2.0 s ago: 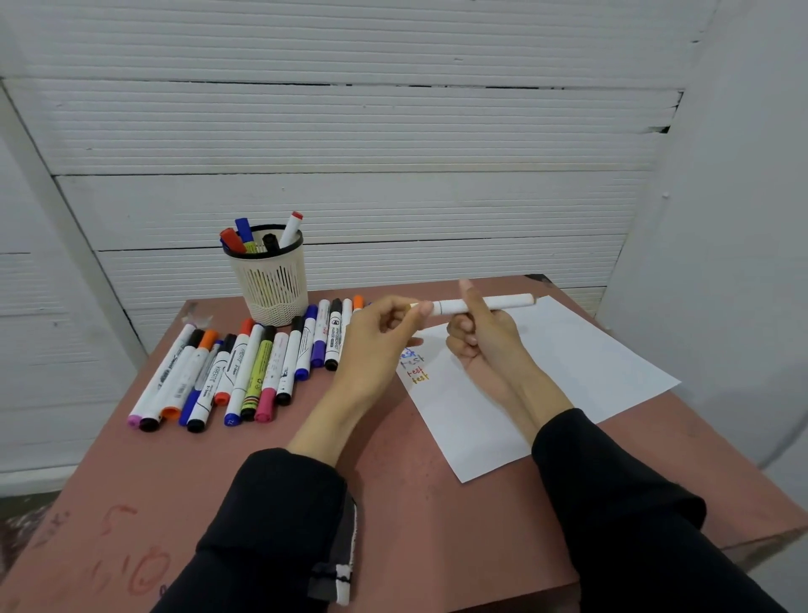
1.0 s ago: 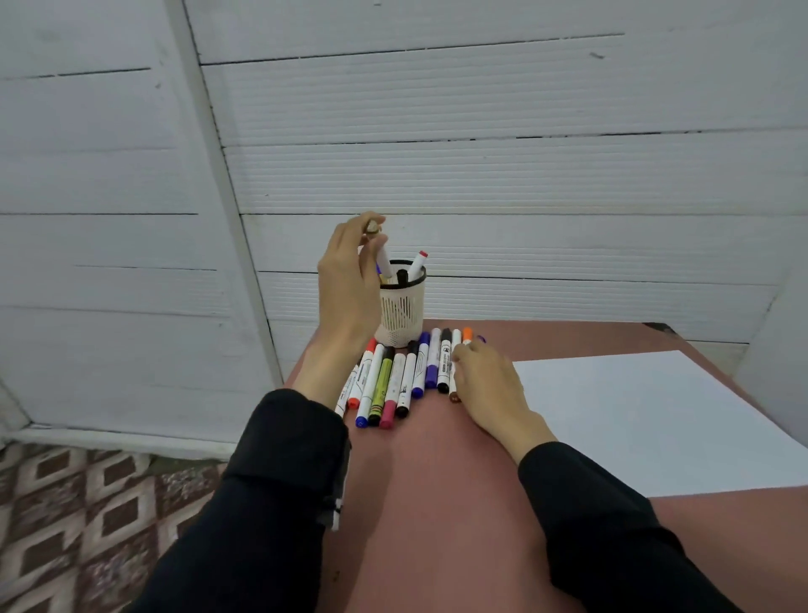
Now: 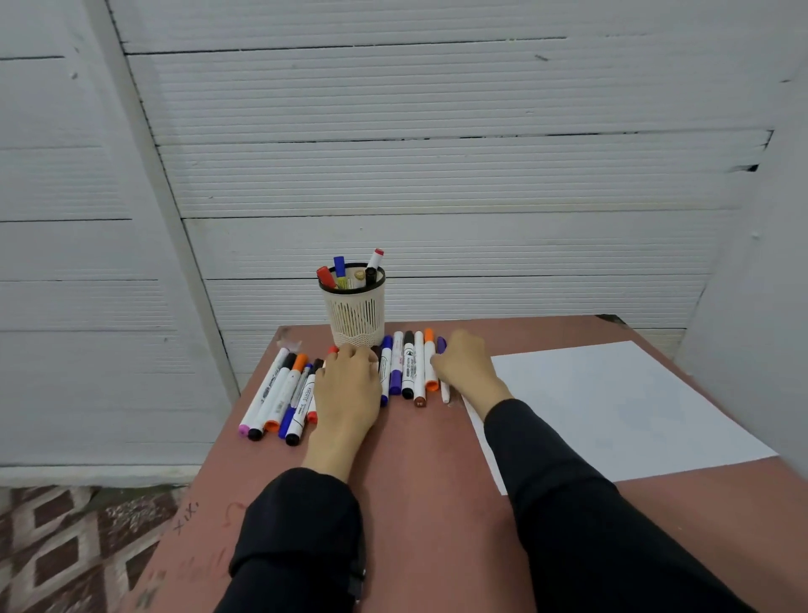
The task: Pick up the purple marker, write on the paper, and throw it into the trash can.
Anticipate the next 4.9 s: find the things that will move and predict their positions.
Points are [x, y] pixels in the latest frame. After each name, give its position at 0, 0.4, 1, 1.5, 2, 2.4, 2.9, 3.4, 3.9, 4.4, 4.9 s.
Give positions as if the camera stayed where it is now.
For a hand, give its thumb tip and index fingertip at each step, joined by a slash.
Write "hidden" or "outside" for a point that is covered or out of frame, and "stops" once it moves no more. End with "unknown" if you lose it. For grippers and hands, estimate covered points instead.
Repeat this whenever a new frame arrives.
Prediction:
thin white marker with purple cap: [443, 370] [447, 370] [518, 372] [520, 377] [510, 384] [510, 385] [504, 388] [559, 376] [552, 373] [533, 385] [532, 386]
left hand: [367, 356]/[370, 350] [368, 357]/[370, 350] [460, 362]/[466, 362] [444, 358]/[456, 376] [448, 351]/[450, 378] [445, 350]/[449, 381] [449, 353]/[450, 382] [428, 337]/[433, 331] [426, 341]/[416, 326] [434, 349]/[429, 335] [435, 350]/[425, 332]
right hand: [445, 353]/[447, 359] [446, 354]/[454, 354] [498, 371]/[491, 374] [485, 373]/[481, 370] [478, 378]/[471, 367] [476, 379]/[483, 387] [475, 383]/[479, 375] [533, 353]/[519, 343] [505, 350]/[510, 363] [493, 367]/[513, 390] [493, 371]/[509, 391]

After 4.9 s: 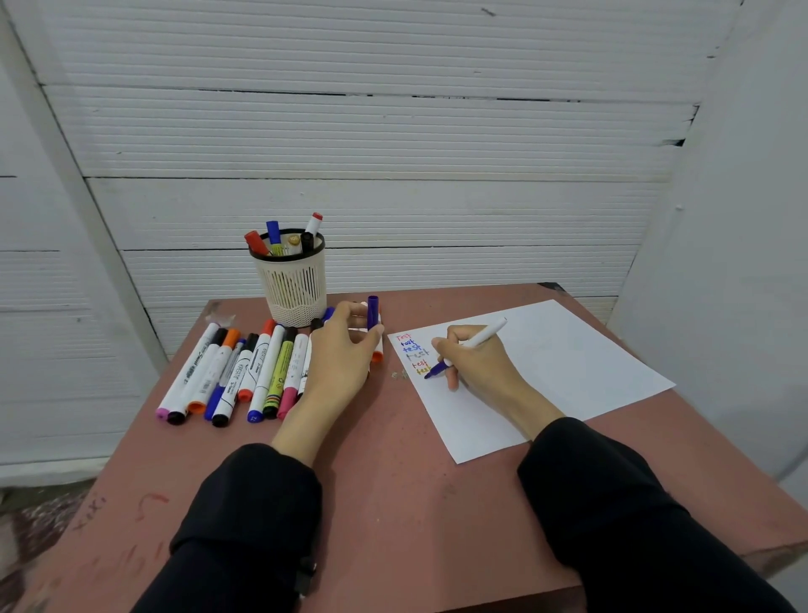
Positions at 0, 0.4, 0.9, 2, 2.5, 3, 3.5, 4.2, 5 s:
thin white marker with purple cap: [466, 348] [468, 345] [473, 343] [456, 315] [422, 329] [433, 342] [432, 344] [458, 320] outside
left hand: [377, 319]/[368, 301] [378, 320]/[367, 301] [377, 321]/[366, 302] [386, 326]/[398, 307] [391, 323]/[396, 316] [393, 334]/[409, 324] [391, 337]/[404, 327] [403, 337]/[408, 333] [730, 414]/[706, 397]
right hand: [437, 340]/[453, 359] [442, 337]/[455, 356] [449, 337]/[463, 354] [471, 309]/[462, 317] [443, 336]/[429, 324] [421, 342]/[416, 328] [422, 342]/[424, 339] [476, 287]/[472, 313] outside

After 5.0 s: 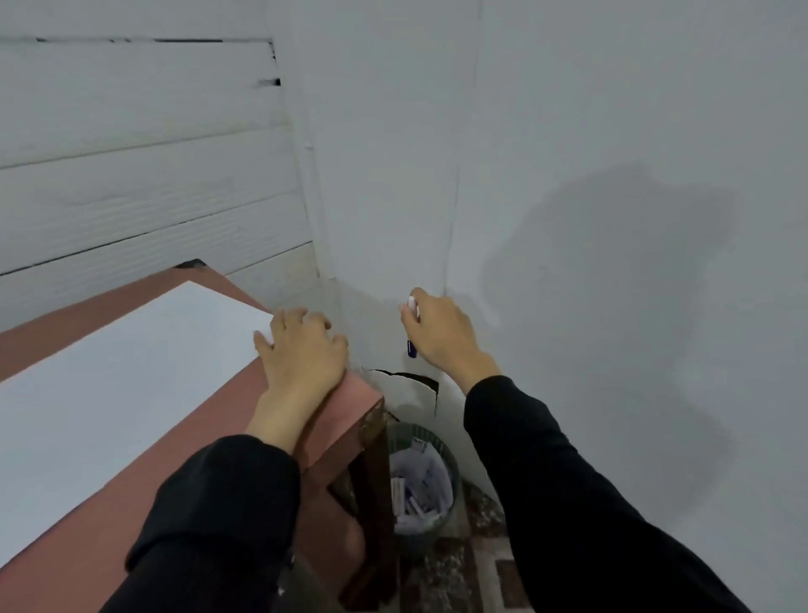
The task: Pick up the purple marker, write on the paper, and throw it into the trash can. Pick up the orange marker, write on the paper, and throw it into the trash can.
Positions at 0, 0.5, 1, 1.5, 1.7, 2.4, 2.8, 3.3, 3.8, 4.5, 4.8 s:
thin white marker with purple cap: [412, 327] [421, 498] hidden hidden hidden hidden hidden hidden hidden hidden hidden
white marker with orange cap: outside outside outside outside outside outside outside outside outside outside [17, 350]
left hand: [335, 330]/[326, 321] [328, 335]/[320, 345] [317, 310]/[314, 301] [27, 364]/[46, 348] outside outside outside outside outside outside outside
right hand: [409, 301]/[417, 315] [418, 422]/[418, 423] [403, 340]/[393, 344] [162, 293]/[152, 301] [37, 361]/[22, 365] outside outside outside outside outside outside

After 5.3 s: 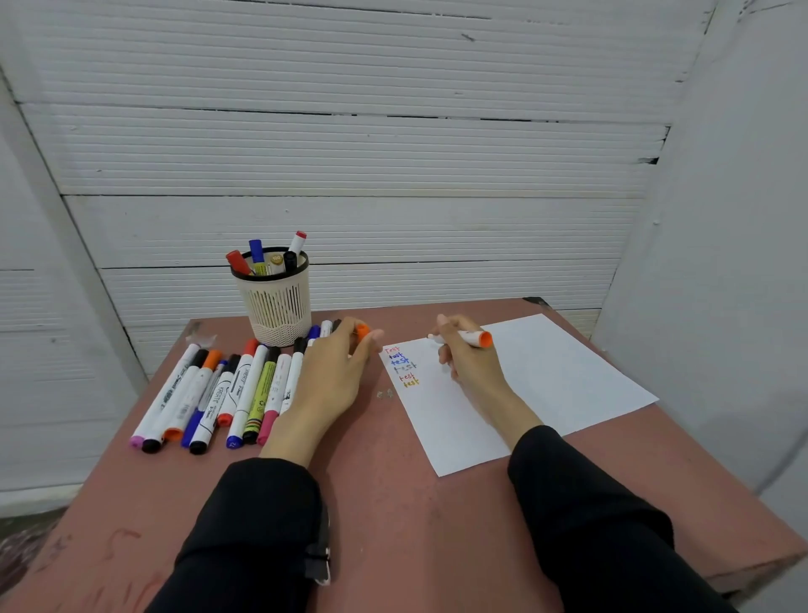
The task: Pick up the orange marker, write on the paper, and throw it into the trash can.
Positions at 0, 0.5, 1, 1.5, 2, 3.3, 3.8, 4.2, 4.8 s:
white marker with orange cap: [462, 339] [449, 351] [445, 356] [454, 350] [454, 350] [414, 334] [419, 349] [421, 358] [419, 359]
left hand: [379, 328]/[371, 343] [375, 329]/[366, 330] [379, 331]/[369, 332] [380, 332]/[371, 335] [379, 332]/[372, 337] [367, 325]/[367, 315] [381, 325]/[379, 342] [387, 333]/[382, 355] [387, 335]/[387, 356]
right hand: [437, 314]/[432, 332] [422, 347]/[441, 360] [418, 353]/[434, 371] [429, 348]/[441, 359] [431, 347]/[444, 356] [421, 346]/[419, 334] [405, 350]/[406, 343] [398, 354]/[398, 343] [400, 355]/[407, 349]

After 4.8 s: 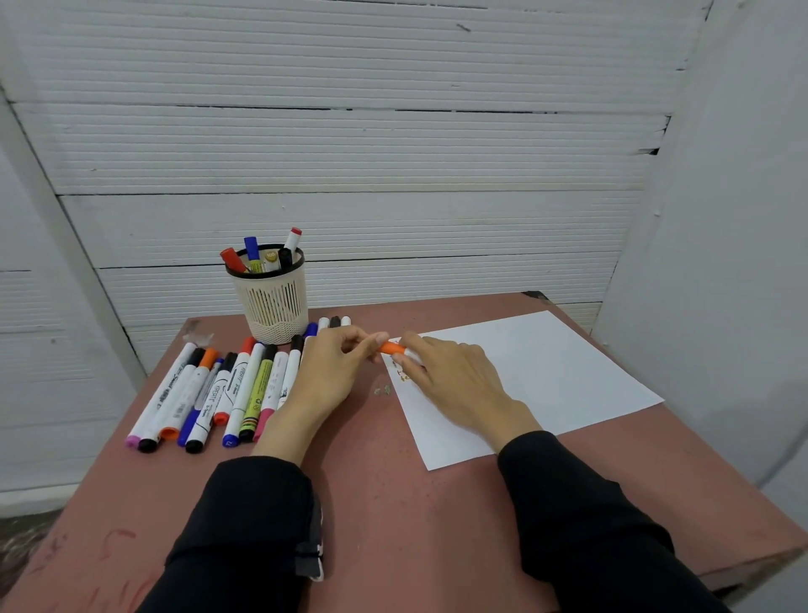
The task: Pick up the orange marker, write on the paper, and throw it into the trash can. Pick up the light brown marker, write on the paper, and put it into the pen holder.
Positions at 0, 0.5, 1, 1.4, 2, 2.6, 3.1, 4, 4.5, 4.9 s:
white marker with orange cap: [417, 355] [394, 319] [468, 338] [666, 342] [751, 506] outside hidden hidden hidden hidden
long white marker with brown ends: [346, 324] [346, 324] [346, 324] [346, 324] [346, 324] [346, 324] [346, 324] [346, 324] [379, 312] [406, 337]
left hand: [383, 331]/[384, 353] [340, 307]/[347, 336] [398, 329]/[399, 350] [555, 356]/[559, 359] [693, 412]/[656, 389] [687, 408]/[653, 402] [619, 362]/[615, 355] [358, 349]/[329, 337] [368, 311]/[366, 336] [371, 316]/[365, 355]
right hand: [397, 352]/[405, 346] [430, 307]/[428, 319] [472, 299]/[480, 330] [654, 304]/[649, 324] [737, 502]/[742, 515] [730, 567]/[713, 558] [726, 353]/[704, 353] [421, 356]/[429, 334] [420, 358]/[433, 329] [451, 329]/[438, 313]

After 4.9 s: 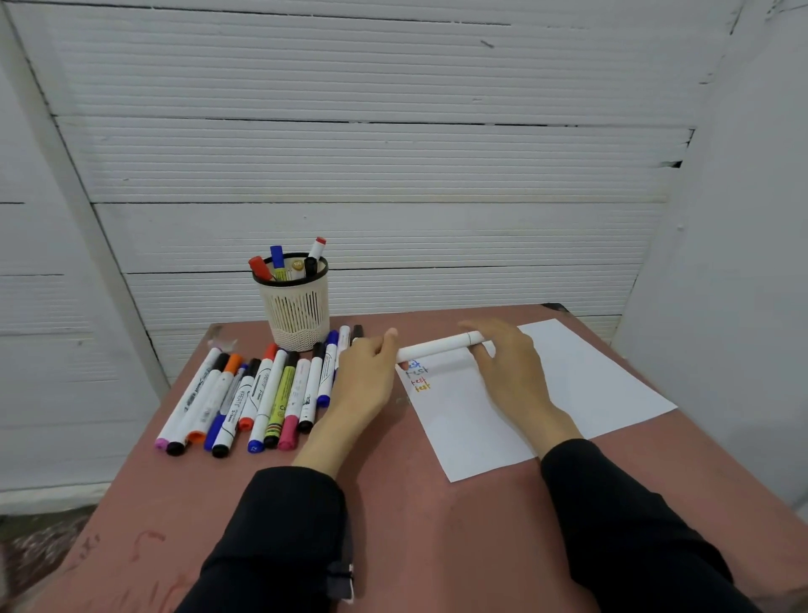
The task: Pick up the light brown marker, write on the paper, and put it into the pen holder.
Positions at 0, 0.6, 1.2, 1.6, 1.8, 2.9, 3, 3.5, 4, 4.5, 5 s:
long white marker with brown ends: [429, 348] [374, 329] [436, 335] [434, 345] [439, 360] [442, 374] [443, 375] [488, 359] [500, 344] [492, 348] [485, 355]
left hand: [394, 326]/[388, 365] [373, 285]/[396, 286] [413, 337]/[411, 330] [397, 350]/[396, 337] [378, 355]/[376, 345] [363, 388]/[361, 341] [361, 399]/[359, 348] [383, 316]/[380, 339] [382, 327]/[372, 333] [395, 344]/[394, 350] [399, 348]/[397, 354]
right hand: [474, 340]/[461, 324] [475, 335]/[466, 329] [489, 312]/[484, 330] [441, 339]/[437, 339] [414, 359]/[414, 350] [408, 365]/[416, 362] [406, 366]/[415, 365] [477, 327]/[471, 323] [452, 329]/[451, 334] [444, 336]/[461, 363] [442, 354]/[453, 379]

